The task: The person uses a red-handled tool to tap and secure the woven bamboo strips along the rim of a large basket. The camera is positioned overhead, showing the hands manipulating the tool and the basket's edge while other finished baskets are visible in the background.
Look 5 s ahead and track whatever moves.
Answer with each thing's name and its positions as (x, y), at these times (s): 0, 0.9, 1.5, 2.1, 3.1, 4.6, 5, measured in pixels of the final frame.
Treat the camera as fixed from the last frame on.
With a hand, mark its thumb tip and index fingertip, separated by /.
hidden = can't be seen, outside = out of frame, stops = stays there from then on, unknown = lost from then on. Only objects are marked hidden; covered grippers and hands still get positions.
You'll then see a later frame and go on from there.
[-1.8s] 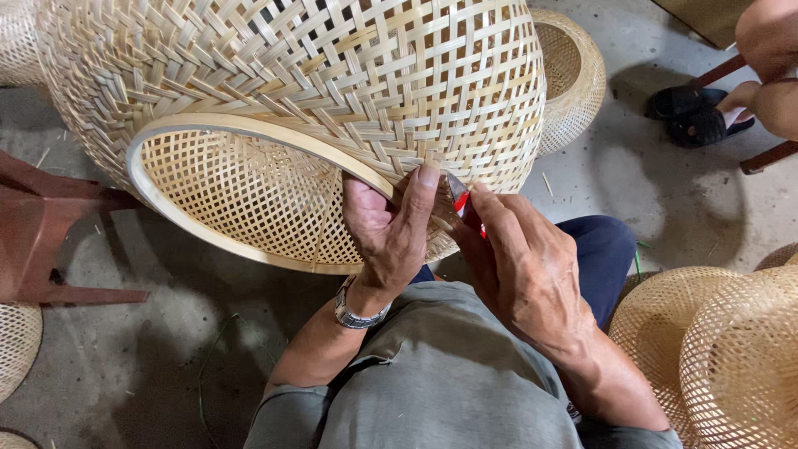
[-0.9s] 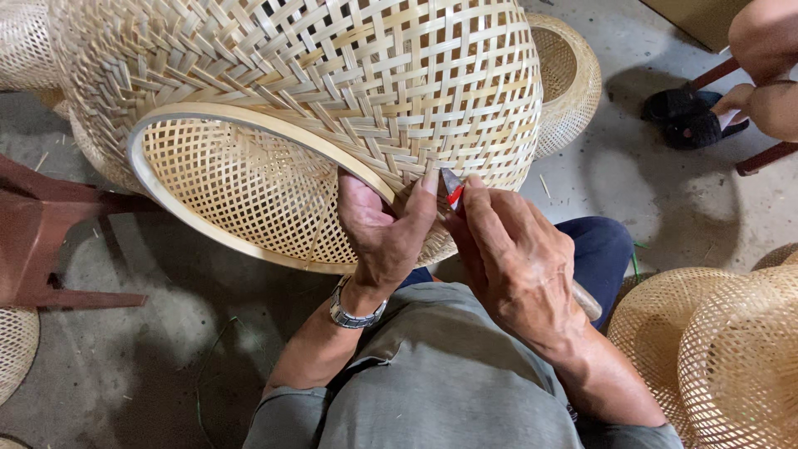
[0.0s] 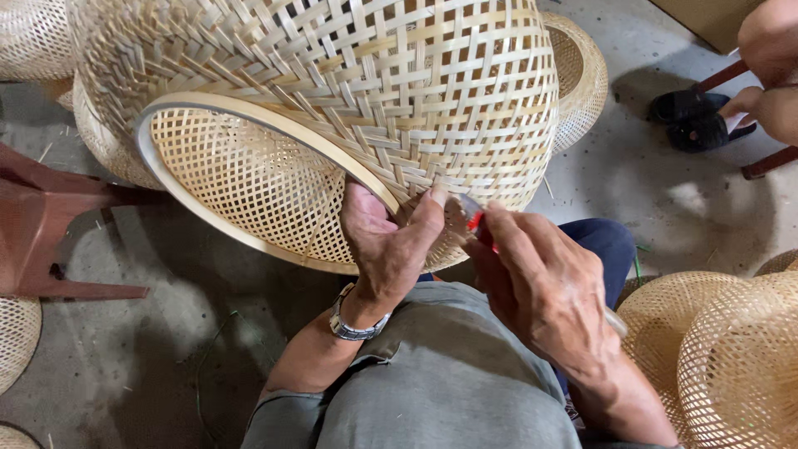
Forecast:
large woven bamboo basket: (312, 107) (313, 113) (312, 117) (329, 120) (329, 120) (334, 120) (322, 113)
knife with red band: (480, 227) (512, 250) (510, 242) (563, 225) (495, 244) (493, 247) (553, 236)
left hand: (440, 194)/(407, 151) (445, 208)/(419, 165) (447, 209)/(417, 171) (441, 218)/(410, 164) (436, 177)/(405, 127) (453, 189)/(413, 143) (433, 157)/(379, 103)
right hand: (471, 251)/(491, 203) (475, 243)/(476, 193) (473, 238)/(472, 198) (501, 211)/(565, 146) (488, 236)/(490, 194) (470, 235)/(482, 201) (498, 202)/(526, 173)

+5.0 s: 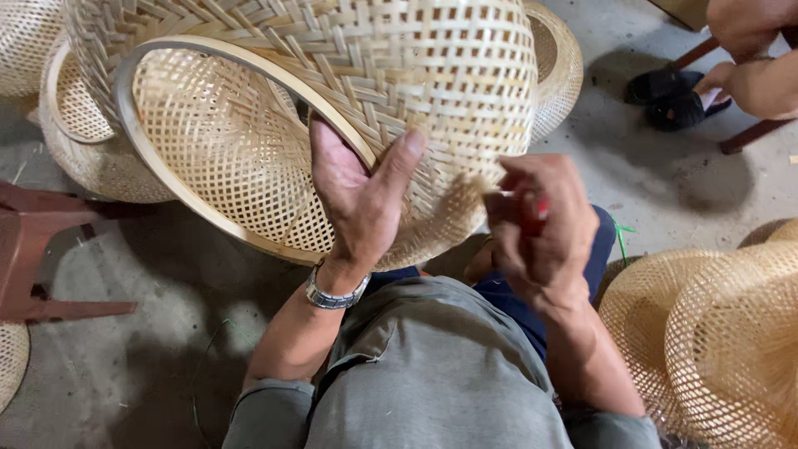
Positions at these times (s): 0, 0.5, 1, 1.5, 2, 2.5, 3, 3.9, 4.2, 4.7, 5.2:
large woven bamboo basket: (304, 100) (277, 94) (277, 96) (276, 98) (274, 101) (270, 106) (271, 106) (264, 96) (252, 91) (261, 91) (275, 103)
knife with red band: (534, 212) (470, 195) (451, 183) (470, 184) (474, 183) (565, 275) hidden hidden (525, 237) (543, 229) (527, 152)
left hand: (414, 139)/(360, 89) (406, 128)/(332, 81) (412, 135)/(345, 91) (411, 134)/(350, 93) (397, 129)/(334, 83) (400, 129)/(340, 83) (403, 131)/(337, 85) (408, 114)/(349, 79) (406, 101)/(346, 71) (374, 104)/(304, 68) (349, 108)/(315, 69)
right hand: (480, 183)/(504, 152) (461, 207)/(477, 142) (444, 209)/(450, 139) (442, 208)/(436, 154) (457, 200)/(468, 119) (438, 195)/(432, 135) (474, 153)/(484, 110) (431, 175)/(436, 123) (437, 154)/(436, 109) (556, 108)/(545, 98) (495, 133)/(507, 97)

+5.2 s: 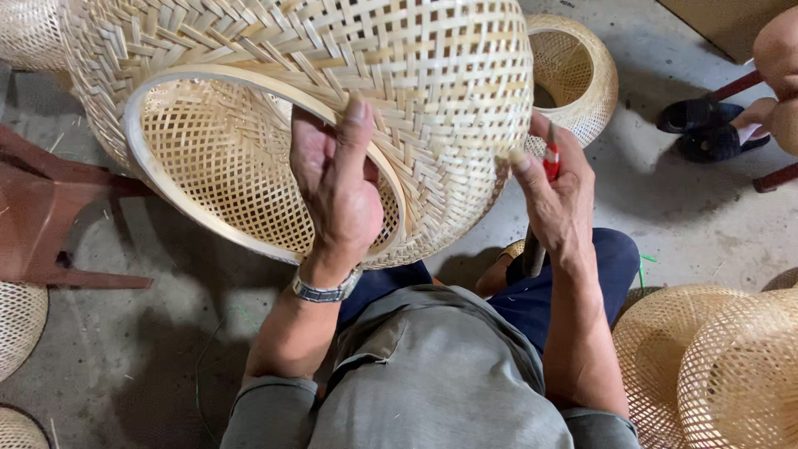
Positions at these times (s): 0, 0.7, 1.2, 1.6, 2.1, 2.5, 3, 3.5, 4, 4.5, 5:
large woven bamboo basket: (299, 106) (306, 99) (301, 102) (295, 105) (330, 105) (345, 112) (367, 117) (345, 114) (324, 114) (316, 114) (315, 116)
knife with red band: (549, 172) (548, 230) (512, 217) (526, 199) (576, 154) (548, 268) (543, 266) (508, 233) (501, 222) (500, 216) (508, 260)
left hand: (371, 118)/(341, 76) (396, 66)/(365, 23) (402, 99)/(370, 59) (407, 106)/(370, 64) (387, 115)/(362, 62) (409, 81)/(375, 29) (446, 140)/(441, 91) (467, 173)/(426, 110) (463, 175)/(419, 120) (464, 176)/(417, 125) (439, 177)/(393, 111)
right hand: (517, 151)/(533, 113) (525, 206)/(528, 183) (460, 206)/(497, 136) (515, 200)/(548, 132) (519, 172)/(577, 68) (570, 169)/(576, 138) (566, 240)/(543, 238) (506, 249)/(520, 219) (496, 239)/(507, 215) (495, 232)/(504, 207) (477, 239)/(493, 195)

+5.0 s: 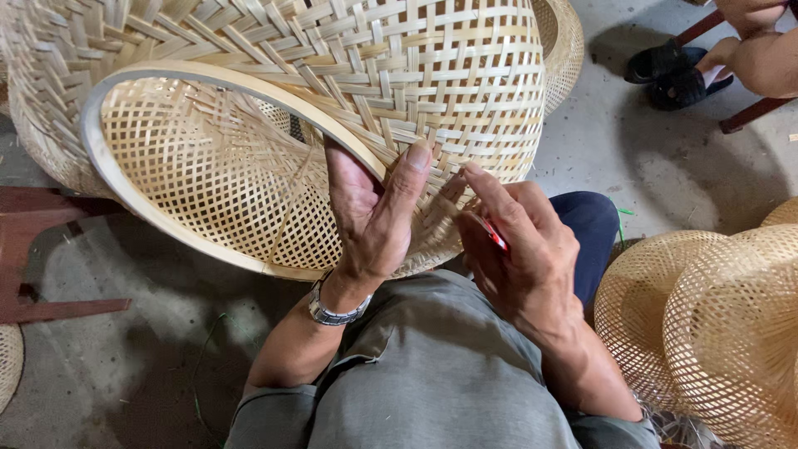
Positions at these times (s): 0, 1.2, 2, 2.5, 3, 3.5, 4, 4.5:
knife with red band: (496, 237) (487, 198) (490, 195) (475, 186) (476, 178) (474, 187) (474, 184) (478, 181)
left hand: (417, 159)/(360, 94) (432, 159)/(380, 111) (427, 153)/(379, 108) (424, 151)/(379, 105) (425, 151)/(384, 108) (412, 153)/(388, 116) (426, 161)/(407, 139) (424, 165)/(397, 126)
right hand: (463, 219)/(475, 172) (480, 211)/(498, 176) (485, 204)/(498, 179) (469, 199)/(484, 178) (473, 196)/(486, 163) (473, 201)/(486, 176) (472, 199)/(487, 178) (477, 199)/(495, 175)

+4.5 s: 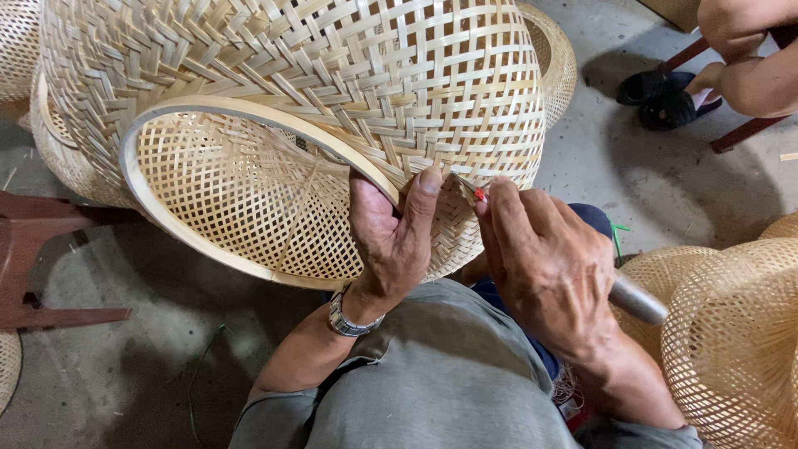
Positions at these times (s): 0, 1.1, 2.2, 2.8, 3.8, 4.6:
knife with red band: (481, 196) (511, 227) (492, 201) (494, 196) (529, 230) (519, 218)
left hand: (430, 180)/(404, 144) (432, 181)/(402, 137) (439, 162)/(418, 127) (441, 167)/(419, 131) (446, 175)/(412, 131) (445, 183)/(411, 147)
right hand: (480, 213)/(498, 190) (457, 218)/(474, 178) (489, 217)/(506, 192) (490, 207)/(507, 182) (470, 221)/(484, 177) (464, 210)/(473, 175)

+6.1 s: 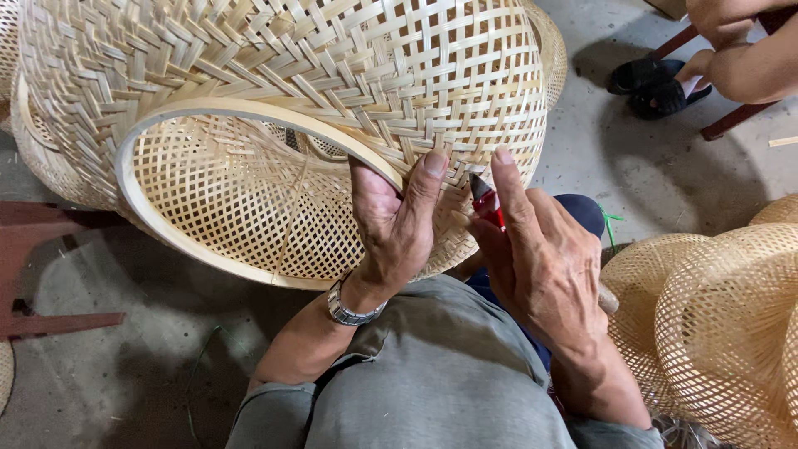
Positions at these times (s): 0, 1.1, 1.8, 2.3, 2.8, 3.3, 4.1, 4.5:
large woven bamboo basket: (287, 115) (286, 114) (275, 109) (282, 105) (257, 87) (247, 104) (254, 98) (249, 114)
knife with red band: (490, 210) (490, 204) (496, 185) (552, 158) (505, 165) (500, 176) (509, 237) (472, 188)
left hand: (435, 163)/(406, 125) (427, 157)/(400, 111) (425, 143)/(410, 116) (360, 116)/(362, 115) (362, 77)/(349, 43) (407, 132)/(358, 89) (394, 134)/(351, 90) (394, 142)/(345, 99)
right hand: (476, 226)/(510, 149) (471, 219)/(493, 146) (469, 185)/(472, 139) (520, 138)/(530, 110) (478, 151)/(477, 117) (461, 172)/(477, 123) (514, 201)/(500, 170) (475, 199)/(470, 143)

